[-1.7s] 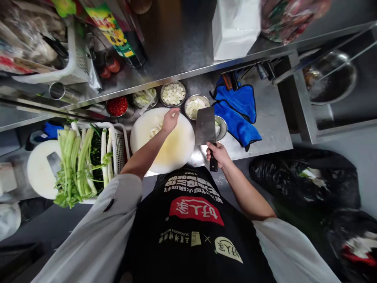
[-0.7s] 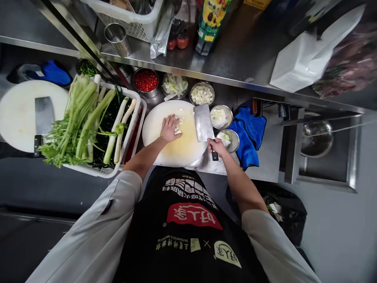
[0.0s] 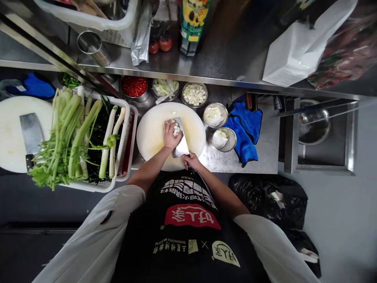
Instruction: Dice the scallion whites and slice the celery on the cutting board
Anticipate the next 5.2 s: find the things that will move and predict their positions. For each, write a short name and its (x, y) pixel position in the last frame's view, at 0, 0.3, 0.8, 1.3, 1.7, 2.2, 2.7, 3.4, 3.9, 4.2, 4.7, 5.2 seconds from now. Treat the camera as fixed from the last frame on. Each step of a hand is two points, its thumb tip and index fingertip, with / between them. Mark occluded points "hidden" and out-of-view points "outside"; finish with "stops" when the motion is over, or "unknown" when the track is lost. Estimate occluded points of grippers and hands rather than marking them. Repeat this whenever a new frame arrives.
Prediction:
steel cleaver with black handle: (180, 141) (203, 138) (224, 133) (214, 153) (197, 150) (188, 138) stops
pile of diced scallion whites: (176, 130) (202, 121) (218, 118) stops
bunch of leafy celery stalks: (66, 140) (66, 140) (66, 140) (66, 140) (66, 140) (57, 140) (37, 144) (23, 170) outside hidden hidden hidden
long white scallion stalk: hidden hidden hidden hidden hidden hidden hidden hidden (85, 110) (84, 113) (72, 131) outside
left hand: (180, 133)/(175, 122) (203, 125)/(202, 115) (174, 115)/(176, 107) (200, 116)/(201, 114) (181, 121)/(182, 116) (93, 134)/(57, 121) (63, 135)/(43, 122) (68, 144)/(49, 132) (91, 137)/(92, 131) (96, 132)/(94, 121) (87, 130)/(60, 113) (7, 121)/(17, 112)
right hand: (181, 155)/(185, 158) (199, 149)/(202, 155) (220, 142)/(223, 146) (214, 171)/(219, 174) (205, 167)/(207, 168) (196, 153)/(196, 153) stops

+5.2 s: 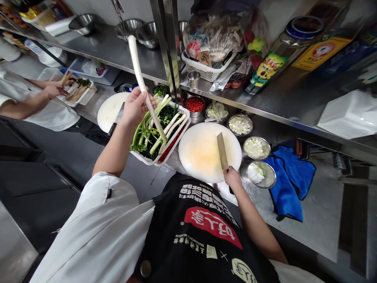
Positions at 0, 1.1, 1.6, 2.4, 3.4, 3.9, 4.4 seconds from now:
steel cleaver with black handle: (223, 153) (222, 154) (223, 153) (231, 151) (234, 153) stops
long white scallion stalk: (144, 94) (210, 153) stops
long white scallion stalk: (156, 115) (157, 116) (162, 113) (199, 144) (220, 169) (219, 172) (219, 173)
left hand: (147, 94)/(149, 93) (162, 114)/(163, 111) (167, 111)/(166, 107) (196, 130)/(193, 132) (213, 155)/(210, 148) (211, 156)/(209, 151) (211, 156)/(209, 152)
right hand: (225, 171)/(226, 171) (225, 171)/(226, 172) (226, 171)/(226, 172) (228, 169)/(235, 165) (219, 175)/(219, 168) stops

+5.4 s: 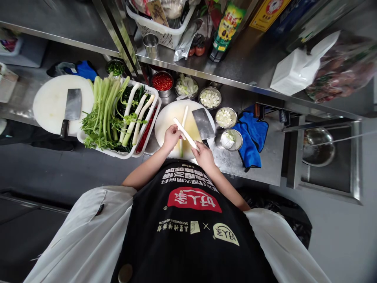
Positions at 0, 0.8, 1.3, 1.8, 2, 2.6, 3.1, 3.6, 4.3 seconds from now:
long white scallion stalk: (195, 146) (201, 145) (198, 147) (198, 146) (197, 147) (197, 148) (195, 147) (200, 141) (201, 132)
thin strip of scallion skin: hidden hidden hidden hidden hidden hidden (179, 133) (180, 137) (186, 139)
left hand: (182, 132)/(182, 128) (164, 122)/(159, 122) (180, 126)/(179, 125) (177, 126)/(176, 127) (180, 126)/(179, 125) (181, 124)/(177, 126) (182, 127)/(177, 129) (182, 121)/(182, 133) (194, 138)/(192, 134)
right hand: (192, 148)/(192, 142) (201, 147)/(199, 148) (197, 149)/(195, 149) (196, 149)/(193, 148) (195, 148)/(194, 150) (196, 147)/(196, 148) (195, 151)/(191, 153) (202, 139)/(195, 144) (198, 137)/(201, 131)

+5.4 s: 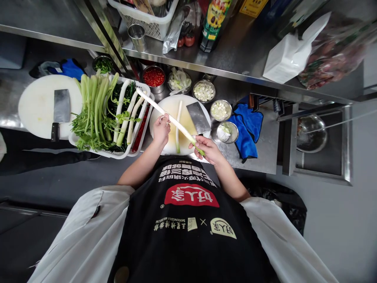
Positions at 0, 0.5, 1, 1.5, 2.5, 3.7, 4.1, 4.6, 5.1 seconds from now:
long white scallion stalk: (170, 118) (175, 117) (177, 116) (180, 114) (179, 123) (185, 129) (186, 130) (196, 127) (185, 133)
left hand: (170, 112)/(168, 120) (188, 128)/(183, 129) (185, 128)/(181, 130) (169, 121)/(162, 123) (177, 127)/(178, 129) (183, 125)/(179, 128) (184, 124)/(176, 128) (181, 126)/(173, 129) (184, 128)/(181, 129)
right hand: (194, 144)/(190, 139) (193, 142)/(193, 134) (190, 141)/(194, 132) (197, 140)/(197, 133) (190, 143)/(189, 138) (190, 143)/(191, 143) (189, 146)/(188, 142) (197, 139)/(194, 141) (190, 147)/(188, 149)

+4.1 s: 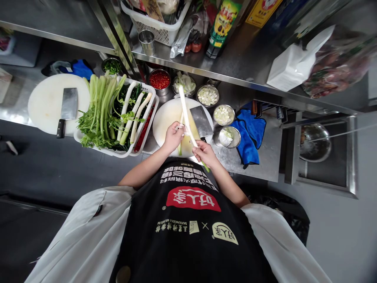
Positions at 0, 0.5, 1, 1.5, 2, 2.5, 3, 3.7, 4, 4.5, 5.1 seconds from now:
long white scallion stalk: (189, 132) (199, 130) (188, 135) (187, 138) (188, 137) (191, 138) (194, 134) (187, 137) (188, 136) (188, 133) (187, 130)
left hand: (187, 126)/(179, 130) (183, 128)/(176, 131) (187, 130)/(184, 130) (181, 132)/(180, 135) (182, 129)/(183, 132) (170, 122)/(170, 125) (165, 119)/(159, 121) (175, 122)/(172, 126) (176, 122)/(173, 124) (177, 121)/(173, 124) (181, 118)/(176, 123)
right hand: (191, 148)/(190, 144) (199, 141)/(196, 143) (192, 149)/(190, 151) (190, 150)/(188, 150) (193, 149)/(189, 146) (194, 151)/(191, 148) (200, 148)/(197, 151) (194, 151)/(194, 153) (193, 149)/(193, 152) (194, 147)/(192, 146) (192, 146)/(192, 141)

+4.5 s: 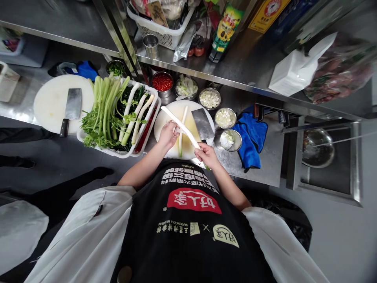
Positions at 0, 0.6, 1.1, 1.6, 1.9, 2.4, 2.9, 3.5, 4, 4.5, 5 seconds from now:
long white scallion stalk: (189, 135) (189, 132) (189, 132) (192, 129) (190, 130) (191, 136) (191, 135) (202, 131) (227, 128) (252, 123) (228, 116)
thin strip of scallion skin: hidden hidden hidden (188, 137) (188, 137) (186, 135) (186, 137) (187, 139) (167, 135) (132, 115) (195, 143)
left hand: (179, 123)/(175, 125) (183, 120)/(178, 124) (187, 131)/(182, 133) (186, 131)/(183, 131) (188, 124)/(185, 130) (185, 124)/(181, 122) (184, 129)/(182, 126) (197, 139)/(187, 140) (178, 139)/(168, 139) (144, 107)/(136, 115) (199, 150)/(197, 149)
right hand: (195, 149)/(193, 147) (193, 148)/(193, 143) (190, 146)/(192, 141) (199, 140)/(197, 145) (195, 141)/(194, 144) (197, 143)/(193, 149) (196, 141)/(193, 139) (202, 129)/(201, 131) (232, 122)/(229, 121) (246, 122)/(243, 119) (219, 120)/(222, 115)

